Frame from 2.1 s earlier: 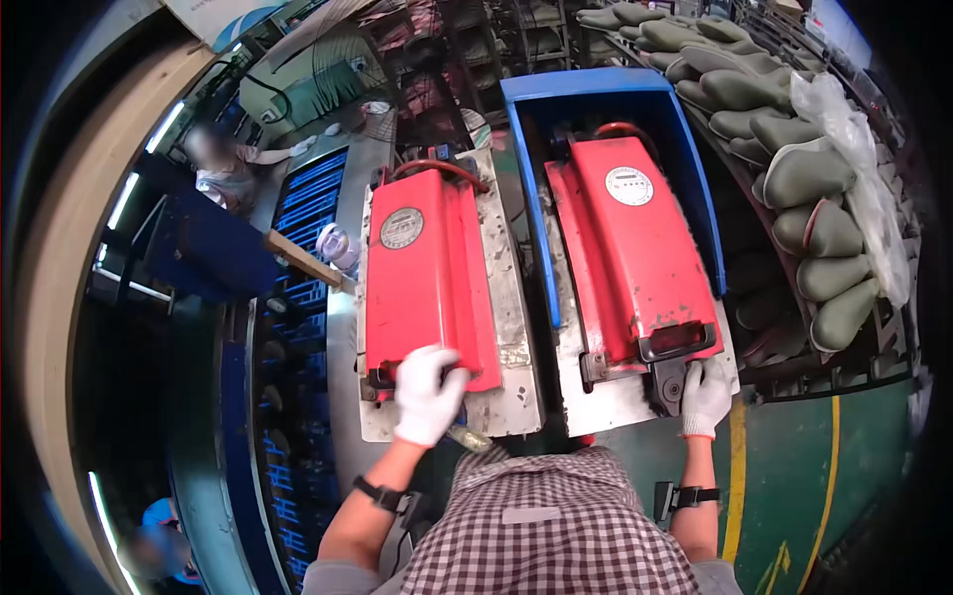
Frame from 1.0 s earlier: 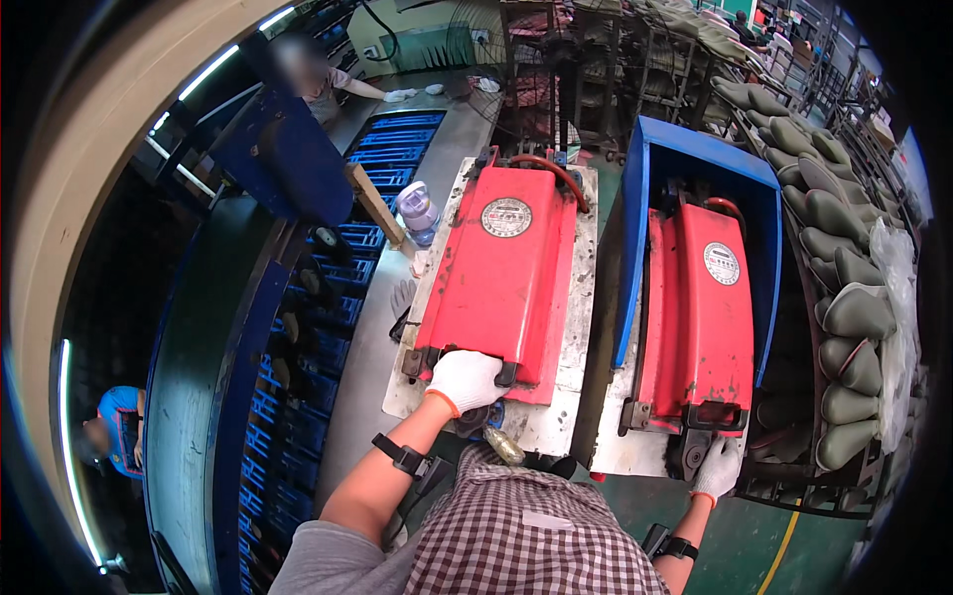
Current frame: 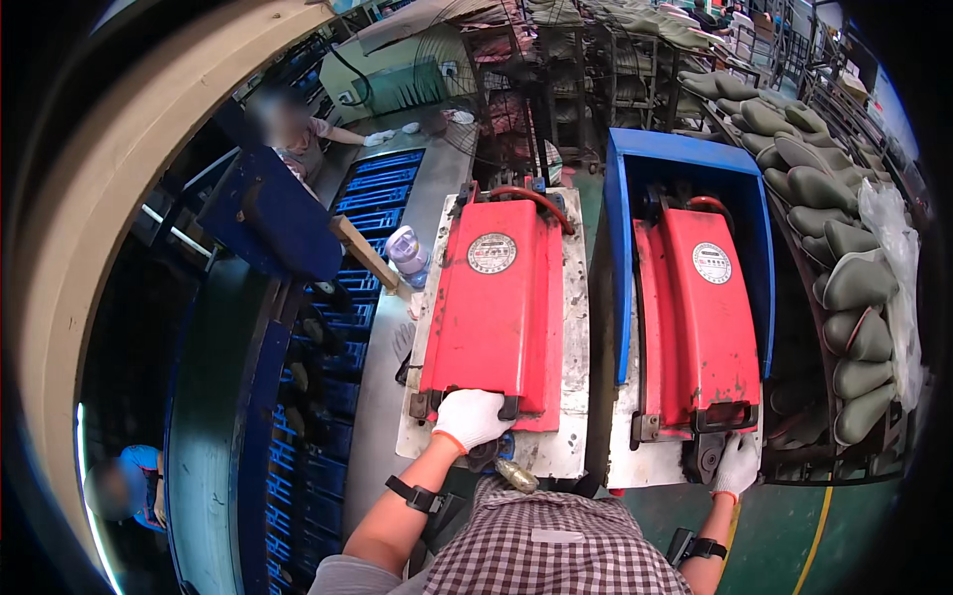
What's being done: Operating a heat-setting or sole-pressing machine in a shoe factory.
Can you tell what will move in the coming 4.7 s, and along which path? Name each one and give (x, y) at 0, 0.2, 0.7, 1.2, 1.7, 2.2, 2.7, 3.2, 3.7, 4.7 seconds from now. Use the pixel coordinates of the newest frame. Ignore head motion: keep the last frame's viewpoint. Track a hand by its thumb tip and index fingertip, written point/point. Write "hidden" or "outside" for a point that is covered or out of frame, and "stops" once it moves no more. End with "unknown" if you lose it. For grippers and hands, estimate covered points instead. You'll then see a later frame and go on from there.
right hand: (738, 431)/(741, 437) (738, 431)/(741, 437) (741, 432)/(742, 437) (741, 434)/(748, 433) (744, 432)/(752, 430) (743, 431)/(749, 431) (743, 430)/(748, 429) (742, 430)/(747, 431) (756, 437)/(750, 435) (497, 489)/(509, 500)

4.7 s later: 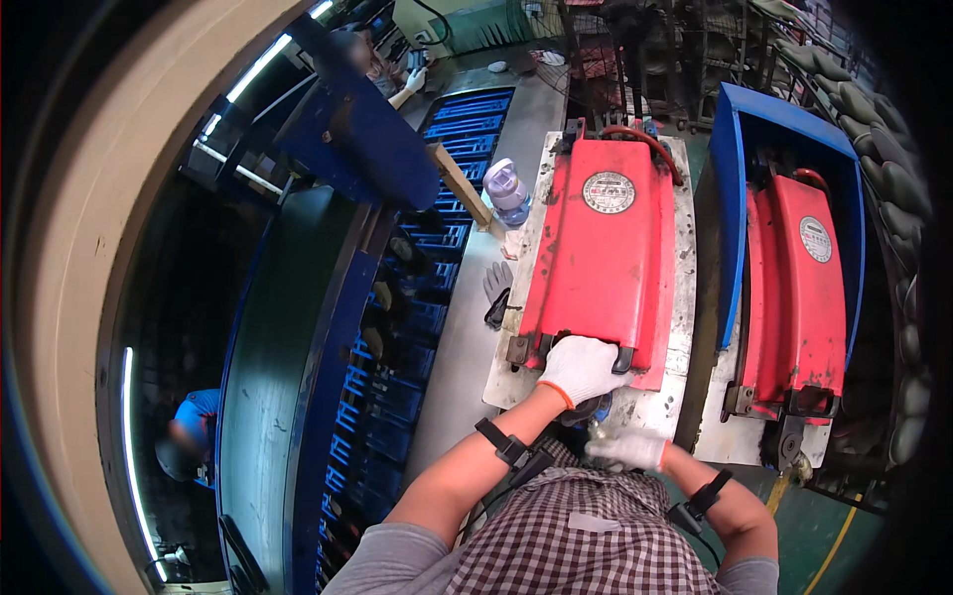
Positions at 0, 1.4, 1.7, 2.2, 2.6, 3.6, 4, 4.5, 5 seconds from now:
red press lid with gray dial label: (599, 254) (611, 205) (586, 203) stops
brass-colored locking lever: (599, 439) (544, 436) stops
black shoe on green last: hidden hidden (637, 360) (643, 433) (649, 438) (407, 403) (371, 380) (373, 358) (373, 358)
left hand: (629, 381)/(601, 365) (610, 262)/(599, 191) (535, 332)/(521, 299) (629, 406)/(629, 345) (638, 399)/(635, 350) (413, 423)/(418, 409) (373, 381)/(365, 381) (366, 402)/(356, 414) (346, 434)/(358, 431)
right hand: (585, 449)/(591, 462) (595, 303)/(616, 256) (685, 393)/(663, 345) (693, 464)/(663, 423) (695, 459)/(663, 427) (559, 401)/(559, 374) (567, 401)/(563, 381) (579, 400)/(571, 382) (564, 399)/(561, 382)

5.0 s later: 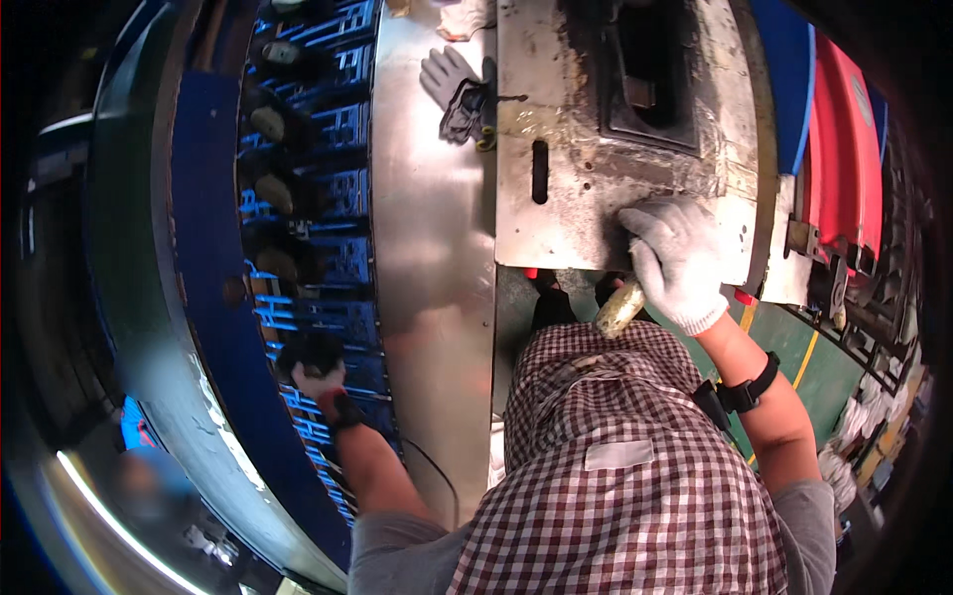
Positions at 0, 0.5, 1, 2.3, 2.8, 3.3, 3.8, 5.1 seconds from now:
brass-colored locking lever: (619, 308) (619, 308) (619, 308) (612, 316) (702, 281) stops
brass-colored locking lever: (838, 309) (838, 309) (838, 309) (838, 309) (838, 309) (834, 292) (809, 318) hidden
black shoe on green last: (313, 354) (466, 241) (635, 61) hidden hidden hidden hidden hidden
left hand: (293, 362)/(304, 347) (450, 315)/(463, 242) unknown
right hand: (637, 242)/(630, 215) (573, 309)/(569, 209) (629, 73)/(657, 25) (606, 279)/(558, 278) (700, 275)/(672, 267) (841, 277)/(839, 274) (811, 302)/(822, 291) (836, 313)/(817, 252)

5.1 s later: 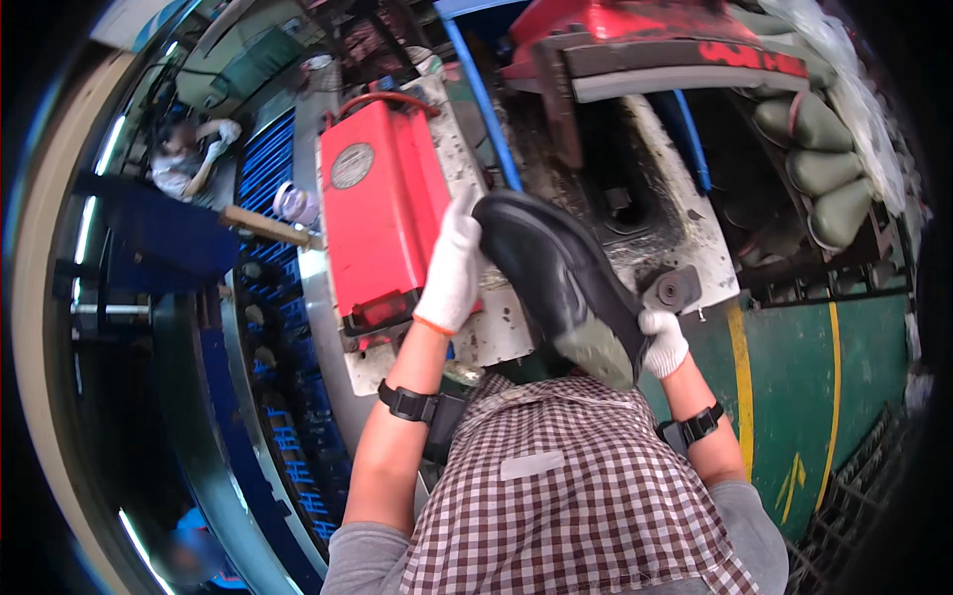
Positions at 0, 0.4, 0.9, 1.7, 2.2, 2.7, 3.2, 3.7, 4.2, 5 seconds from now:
brass-colored locking lever: (465, 375) hidden hidden hidden hidden (409, 403) (431, 388) (456, 369) stops
black shoe on green last: (563, 286) (480, 349) (453, 343) (303, 348) (287, 424) (312, 436) (281, 420) stops
left hand: (460, 216)/(472, 192) (459, 296)/(442, 254) (438, 289)/(419, 254) (351, 378)/(374, 330) (327, 445)/(327, 420) (331, 445)/(330, 445) (304, 428)/(282, 435) (377, 440)/(351, 443) (367, 448)/(351, 453) (311, 490)/(314, 483)
right hand: (641, 320)/(599, 279) (596, 355)/(549, 322) (580, 345)/(535, 328) (420, 346)/(403, 315) (435, 387)/(411, 370) (477, 368)/(447, 348) (496, 366)/(469, 345) (484, 365)/(463, 343) (483, 362)/(474, 327) (489, 361)/(475, 322)

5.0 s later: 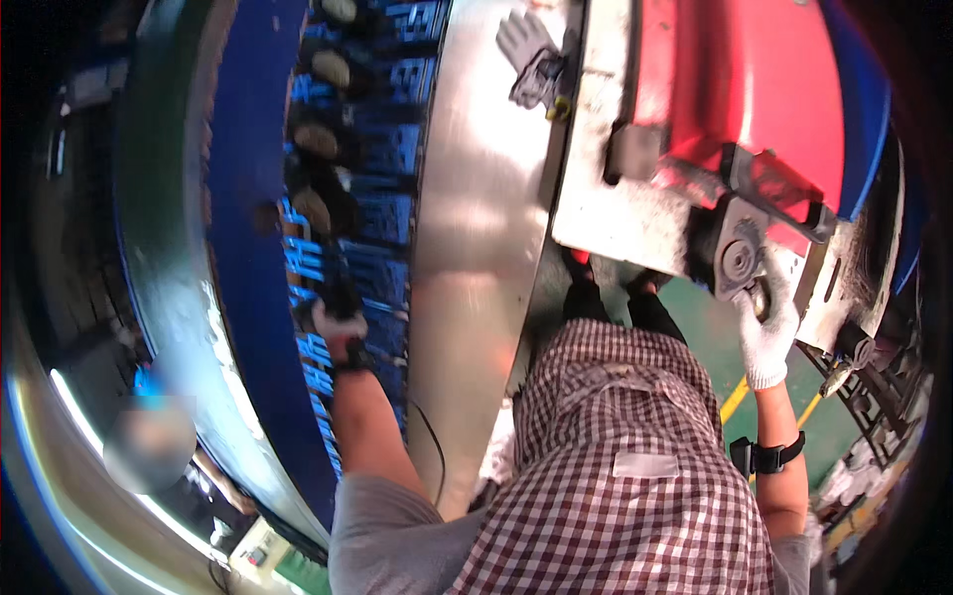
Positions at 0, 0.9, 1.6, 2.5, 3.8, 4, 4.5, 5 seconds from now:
red press lid with white dial label: hidden hidden hidden (910, 215) (887, 198) stops
black shoe on green last: (337, 295) (846, 255) (889, 209) hidden hidden hidden hidden hidden
left hand: (299, 323)/(306, 313) (809, 373)/(801, 278) unknown
right hand: (733, 288)/(755, 239) (815, 382)/(845, 279) (879, 224)/(897, 202) (841, 340)/(836, 341) unknown

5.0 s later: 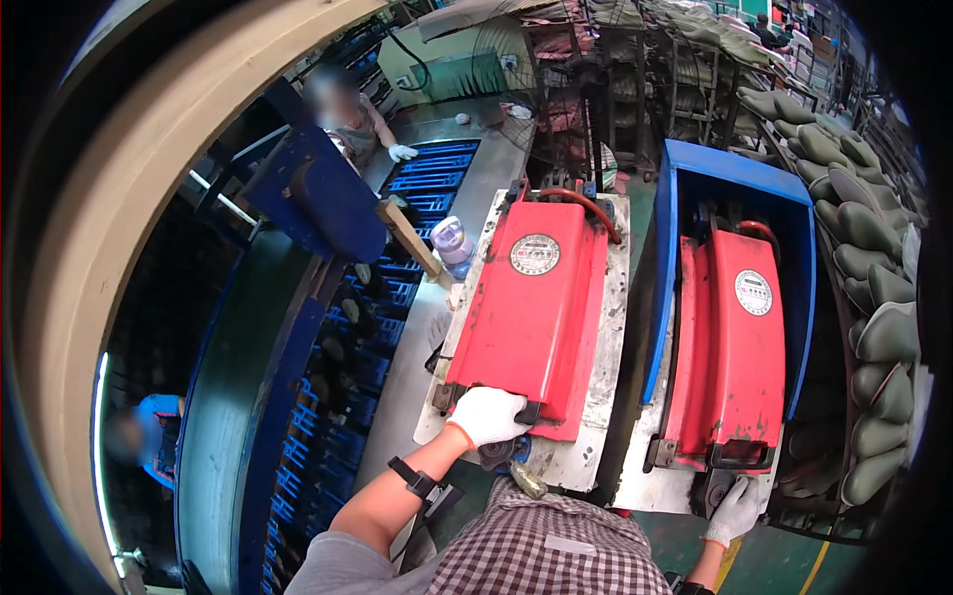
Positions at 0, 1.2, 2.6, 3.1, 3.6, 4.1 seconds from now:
right hand: (746, 479)/(748, 480) (743, 482)/(743, 484) (749, 480)/(749, 481) (575, 444)/(584, 427) (409, 525)/(413, 506) (554, 474)/(573, 468)

